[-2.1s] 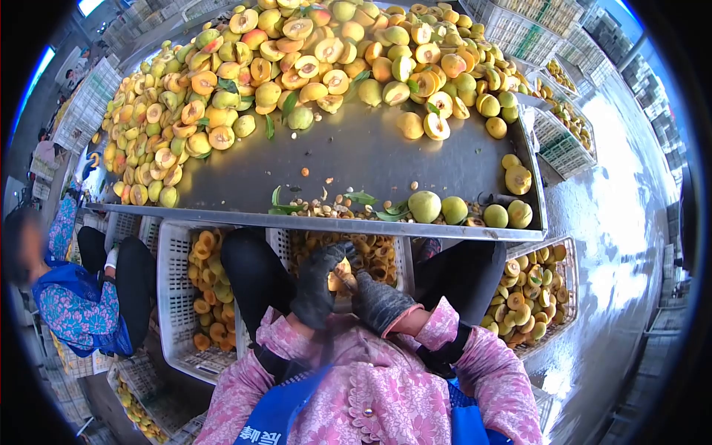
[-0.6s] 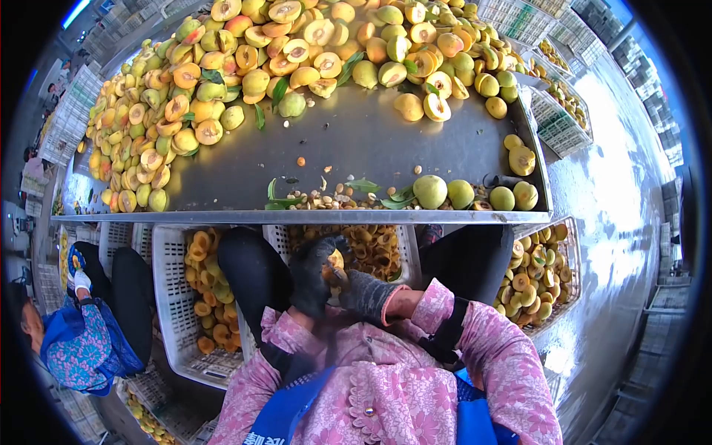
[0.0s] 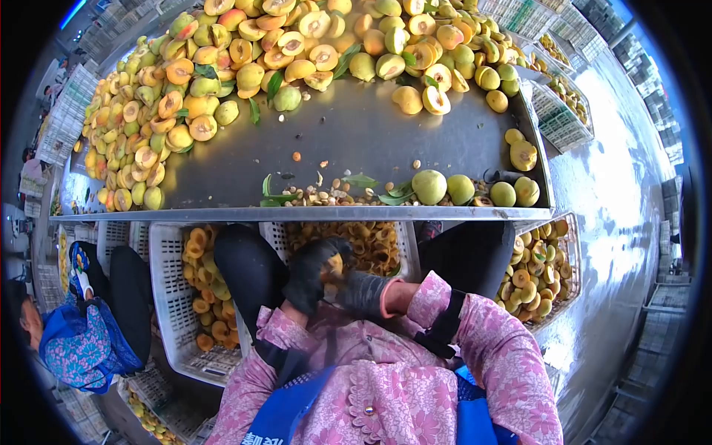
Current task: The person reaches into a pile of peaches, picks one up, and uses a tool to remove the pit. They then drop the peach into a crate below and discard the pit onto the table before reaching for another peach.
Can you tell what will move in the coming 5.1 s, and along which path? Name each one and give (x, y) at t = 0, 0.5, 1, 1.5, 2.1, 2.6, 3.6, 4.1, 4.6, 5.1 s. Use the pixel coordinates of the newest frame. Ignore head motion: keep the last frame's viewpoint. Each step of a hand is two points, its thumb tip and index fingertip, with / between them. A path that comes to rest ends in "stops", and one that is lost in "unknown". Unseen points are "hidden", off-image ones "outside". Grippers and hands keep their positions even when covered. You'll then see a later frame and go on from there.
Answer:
wooden-handled pitting tool: (334, 281) (344, 264) (353, 252) (377, 258) (414, 267) (396, 252) (370, 268) (361, 277) (358, 275) (350, 274)
orange peach half: (332, 266) (311, 251) (244, 273) hidden hidden hidden hidden hidden hidden hidden
pale green peach half: (428, 186) (428, 186) (428, 186) (428, 186) (365, 187) (361, 238) (357, 255) (357, 257) (353, 255) (348, 252)
left hand: (335, 259)/(345, 247) (328, 254)/(318, 235) (262, 262)/(247, 240) (440, 176)/(435, 154) (376, 157)/(404, 163) (380, 227)/(393, 211) (375, 256)/(380, 240) (358, 247)/(369, 234) (358, 255)/(359, 239) (337, 230)/(358, 225)
right hand: (328, 306)/(319, 294) (346, 286)/(352, 271) (357, 270)/(361, 260) (381, 294)/(385, 280) (414, 296)/(409, 274) (399, 288)/(393, 248) (382, 300)/(364, 257) (357, 305)/(352, 281) (360, 310)/(344, 296) (351, 303)/(340, 294)

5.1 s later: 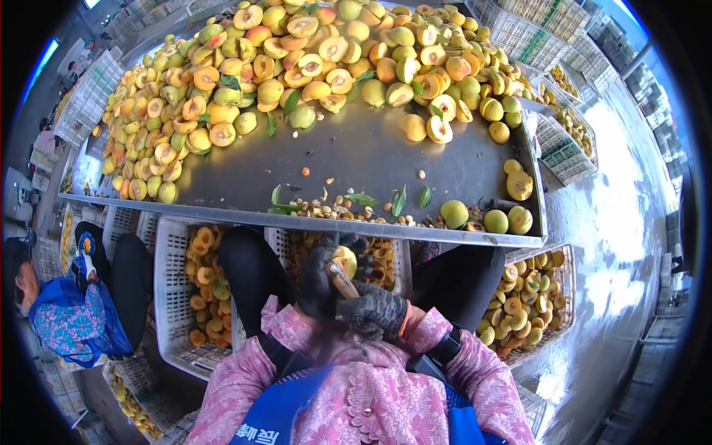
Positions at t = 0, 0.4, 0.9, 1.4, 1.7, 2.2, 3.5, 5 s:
wooden-handled pitting tool: (343, 281) (364, 273) (373, 272) (393, 257) (413, 241) (419, 221) (382, 253) (349, 257)
pale green peach half: (344, 263) (276, 253) hidden hidden hidden hidden hidden hidden
yellow-orange peach half: (413, 127) (413, 127) (413, 127) (384, 146) (378, 191) (372, 226) (370, 241) (347, 239)
left hand: (335, 240)/(354, 238) (294, 239)/(288, 231) (391, 139)/(380, 107) (377, 125)/(401, 130) (388, 186)/(402, 177) (391, 242)/(390, 205) (352, 220)/(382, 207) (354, 231)/(359, 220)
right hand: (341, 308)/(332, 299) (365, 299)/(358, 290) (372, 299)/(368, 292) (380, 293)/(372, 286) (402, 264)/(392, 246) (403, 253)/(402, 229) (371, 286)/(363, 255) (349, 283)/(345, 265)

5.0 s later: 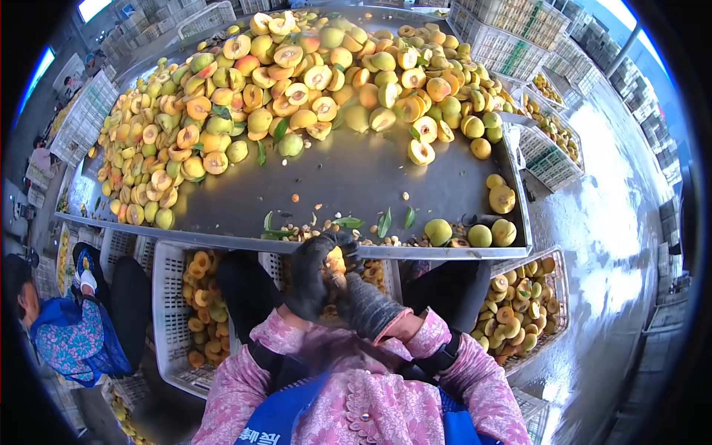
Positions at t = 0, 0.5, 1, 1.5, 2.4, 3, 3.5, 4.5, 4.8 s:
wooden-handled pitting tool: (338, 278) (336, 280) (333, 282) (329, 284) (327, 291) (370, 284) (441, 261) (417, 248) (391, 259)
yellow-orange peach half: (335, 261) (333, 263) (330, 266) (325, 265) (314, 266) hidden hidden hidden hidden
yellow peach half: (421, 152) (421, 152) (421, 152) (421, 152) (421, 152) (421, 152) (426, 180) (383, 256) (362, 271)
left hand: (340, 254)/(344, 244) (327, 250)/(339, 243) (329, 254)/(340, 250) (313, 246)/(335, 241) (291, 246)/(313, 235) (323, 165)/(327, 160) (428, 173)/(425, 166) (358, 278)/(353, 253) (380, 276)/(364, 237)
right hand: (340, 302)/(335, 285) (337, 305)/(338, 293) (332, 309)/(331, 294) (335, 325)/(326, 315) (327, 307)/(324, 311) (368, 313)/(361, 300) (434, 273)/(428, 258) (393, 270)/(393, 245) (378, 281)/(380, 255)

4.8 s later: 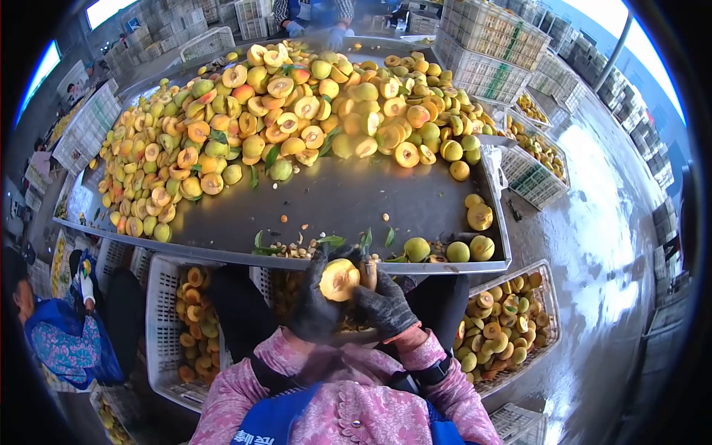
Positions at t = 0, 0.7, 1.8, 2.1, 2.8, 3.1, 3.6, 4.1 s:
wooden-handled pitting tool: (368, 270) (345, 293) (337, 312) (335, 320) (336, 320) (334, 317) (365, 287) (436, 149)
yellow peach half: (339, 279) (335, 289) (332, 298) (331, 304) (329, 300) (258, 298) hidden hidden
left hand: (356, 284)/(341, 250) (338, 281)/(341, 263) (336, 294)/(339, 279) (333, 292)/(343, 290) (321, 292)/(332, 284) (276, 290)/(269, 275) (236, 250)/(239, 237) (404, 115)/(396, 101)
right hand: (356, 290)/(359, 267) (342, 315)/(337, 284) (335, 333)/(323, 319) (336, 346)/(318, 329) (337, 339)/(327, 334) (335, 329)/(328, 334) (367, 310)/(357, 302) (432, 164)/(436, 154)

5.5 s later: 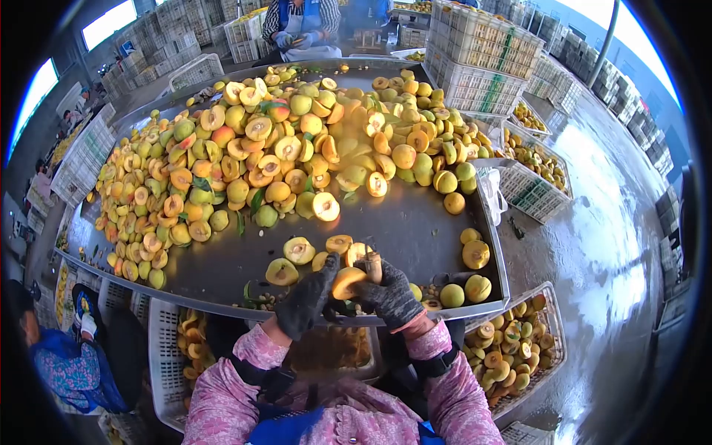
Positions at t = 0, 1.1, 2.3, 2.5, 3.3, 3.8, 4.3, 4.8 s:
wooden-handled pitting tool: (373, 265) (400, 296) (346, 345) (343, 346) (335, 343) (326, 345) stops
orange peach half: (347, 283) (336, 325) (329, 342) (332, 340) (323, 338) (320, 333) (316, 333) (312, 336)
left hand: (337, 286)/(340, 265) (327, 312)/(354, 294) (317, 327)/(346, 316) (316, 320)/(346, 314) (329, 333)/(334, 319) (318, 326)/(327, 317) (313, 322)/(326, 318) (318, 331)/(323, 320)
right hand: (355, 286)/(356, 266) (378, 318)/(376, 308) (343, 364)/(340, 340) (334, 361)/(330, 337) (331, 365)/(332, 349) (323, 371)/(320, 365) (324, 358)/(323, 346) (324, 364)/(318, 353)

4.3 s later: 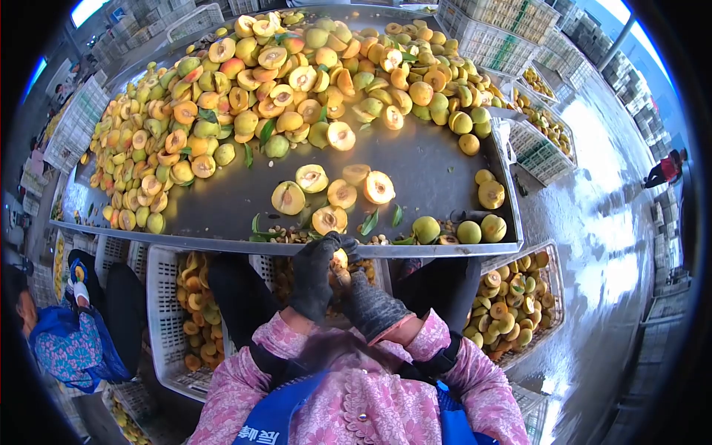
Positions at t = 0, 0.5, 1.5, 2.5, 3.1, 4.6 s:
wooden-handled pitting tool: (342, 275) (336, 279) (330, 287) (319, 288) (318, 292) (372, 263)
orange peach half: (338, 260) (334, 265) (326, 275) (315, 270) (317, 272) hidden
yellow-green peach half: (288, 197) (288, 197) (288, 197) (288, 197) (288, 197) (303, 209)
left hand: (336, 248)/(349, 244) (341, 258)/(345, 246) (330, 275)/(329, 258) (300, 255)/(322, 249) (302, 257)/(317, 244) (318, 216)/(304, 194)
right hand: (340, 295)/(338, 283) (338, 303)/(331, 292) (338, 313)/(337, 300) (314, 310)/(312, 311) (315, 309)/(314, 315) (363, 288)/(361, 276)

